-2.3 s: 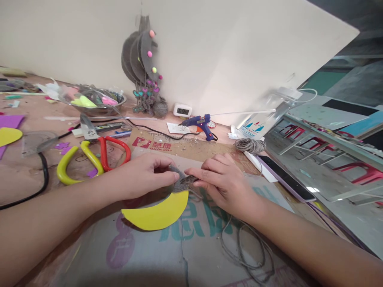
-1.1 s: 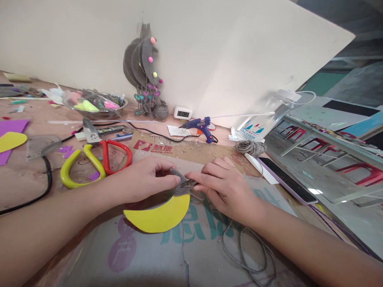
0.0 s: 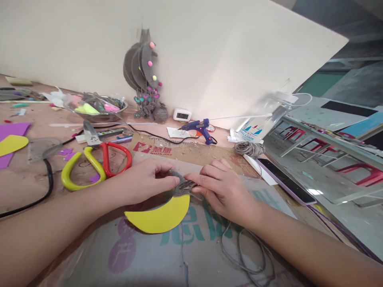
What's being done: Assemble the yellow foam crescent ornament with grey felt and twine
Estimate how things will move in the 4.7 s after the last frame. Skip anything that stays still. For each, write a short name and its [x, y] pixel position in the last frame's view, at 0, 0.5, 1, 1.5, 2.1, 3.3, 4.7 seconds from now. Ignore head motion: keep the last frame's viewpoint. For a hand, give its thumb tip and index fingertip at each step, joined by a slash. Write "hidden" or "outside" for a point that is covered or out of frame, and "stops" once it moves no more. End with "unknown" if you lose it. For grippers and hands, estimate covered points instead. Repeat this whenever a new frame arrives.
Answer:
yellow foam and grey felt crescent ornament: [165, 217] [164, 217] [164, 216] [175, 208] [175, 209] [177, 209] [176, 216]
small metal snips: [188, 185] [186, 186] [188, 185] [208, 182] [207, 187] [208, 184] [190, 181]
left hand: [178, 180]/[169, 188] [177, 180]/[165, 187] [178, 180]/[169, 188] [182, 174]/[173, 186] [184, 180]/[176, 190] [184, 173]/[174, 187] [183, 173]/[171, 187]
right hand: [195, 188]/[186, 178] [194, 189]/[186, 180] [196, 187]/[186, 177] [192, 185]/[194, 184] [189, 189]/[193, 196] [191, 185]/[195, 193] [199, 183]/[191, 176]

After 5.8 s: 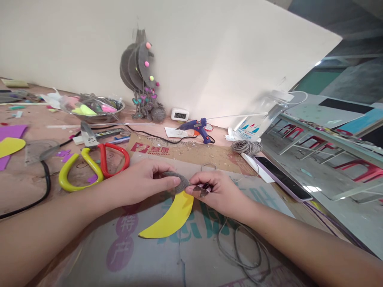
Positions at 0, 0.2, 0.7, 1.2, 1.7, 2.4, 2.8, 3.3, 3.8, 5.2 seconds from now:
yellow foam and grey felt crescent ornament: [174, 217] [173, 218] [174, 213] [174, 216] [171, 206] [170, 212] stops
small metal snips: [202, 190] [203, 189] [205, 185] [205, 185] [206, 184] [206, 176] [186, 182] stops
right hand: [186, 191]/[188, 196] [185, 191]/[189, 196] [186, 187]/[190, 191] [186, 187]/[189, 191] [187, 185]/[190, 190] [196, 183]/[192, 174] [194, 184]/[189, 177] [194, 185]/[189, 178] stops

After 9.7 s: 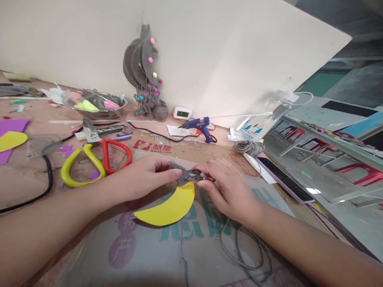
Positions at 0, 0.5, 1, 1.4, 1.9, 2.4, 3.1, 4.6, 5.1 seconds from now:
yellow foam and grey felt crescent ornament: [174, 208] [180, 194] [179, 198] [179, 195] [180, 197] [179, 198] [176, 199] [172, 204] [172, 206]
small metal snips: [193, 176] [210, 179] [211, 181] [211, 181] [209, 181] [207, 180] [208, 162] [190, 179] [188, 181]
left hand: [183, 172]/[176, 183] [185, 172]/[174, 183] [181, 176]/[176, 185] [183, 173]/[172, 183] [176, 178]/[172, 184] [181, 169]/[174, 181] [180, 165]/[173, 177] [179, 172]/[171, 183] [180, 173]/[171, 184]
right hand: [199, 183]/[194, 172] [192, 180]/[196, 187] [191, 181]/[195, 189] [192, 180]/[196, 188] [192, 180]/[196, 188] [191, 181]/[196, 188] [211, 169]/[201, 161] [195, 183]/[193, 178] [195, 184]/[192, 178]

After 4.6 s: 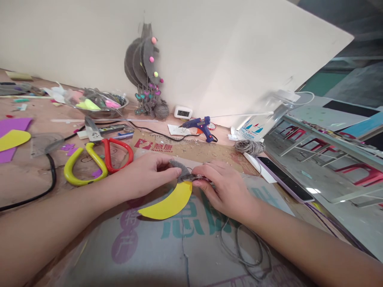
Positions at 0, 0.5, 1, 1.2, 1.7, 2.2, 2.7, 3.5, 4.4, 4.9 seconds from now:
yellow foam and grey felt crescent ornament: [174, 202] [174, 204] [172, 204] [171, 203] [171, 202] [171, 202] [176, 198] [177, 206] [175, 182] [175, 178]
small metal snips: [191, 177] [189, 179] [189, 180] [188, 180] [187, 179] [186, 179] [206, 151] [138, 142] stops
blue hot glue gun: [200, 124] [200, 124] [200, 124] [200, 124] [200, 124] [200, 124] [200, 124] [200, 124] [210, 118] [221, 140]
left hand: [181, 171]/[173, 182] [181, 171]/[172, 182] [181, 172]/[171, 183] [181, 172]/[171, 183] [180, 172]/[170, 183] [180, 173]/[173, 182] [181, 169]/[172, 179] [185, 174]/[174, 183] [177, 154]/[166, 167] unknown
right hand: [196, 182]/[194, 176] [196, 183]/[193, 177] [196, 183]/[193, 177] [196, 183]/[193, 176] [195, 183]/[192, 177] [194, 183]/[192, 179] [209, 159]/[205, 150] [162, 129]/[158, 118] [205, 125]/[205, 127] [211, 150]/[196, 152]

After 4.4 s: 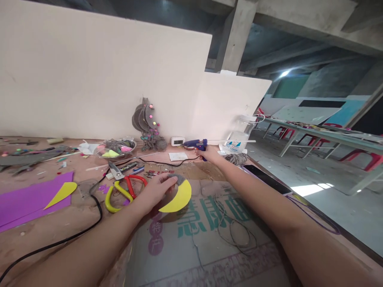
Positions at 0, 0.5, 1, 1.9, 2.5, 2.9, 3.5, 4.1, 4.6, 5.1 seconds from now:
yellow foam and grey felt crescent ornament: [180, 197] [180, 194] [179, 192] [176, 189] [176, 189] [176, 190] [177, 190] [177, 190] [177, 190] [178, 192]
blue hot glue gun: [197, 144] [203, 163] [203, 169] [206, 176] [204, 177] [204, 177] [204, 177] [204, 177] [205, 176] [209, 165]
right hand: [195, 150]/[195, 151] [198, 171]/[190, 174] [197, 177]/[193, 184] [201, 181]/[201, 183] [200, 186]/[201, 183] [200, 185]/[201, 184] [200, 184]/[199, 182] [200, 183]/[199, 182] [200, 184]/[199, 182] [205, 169]/[206, 179]

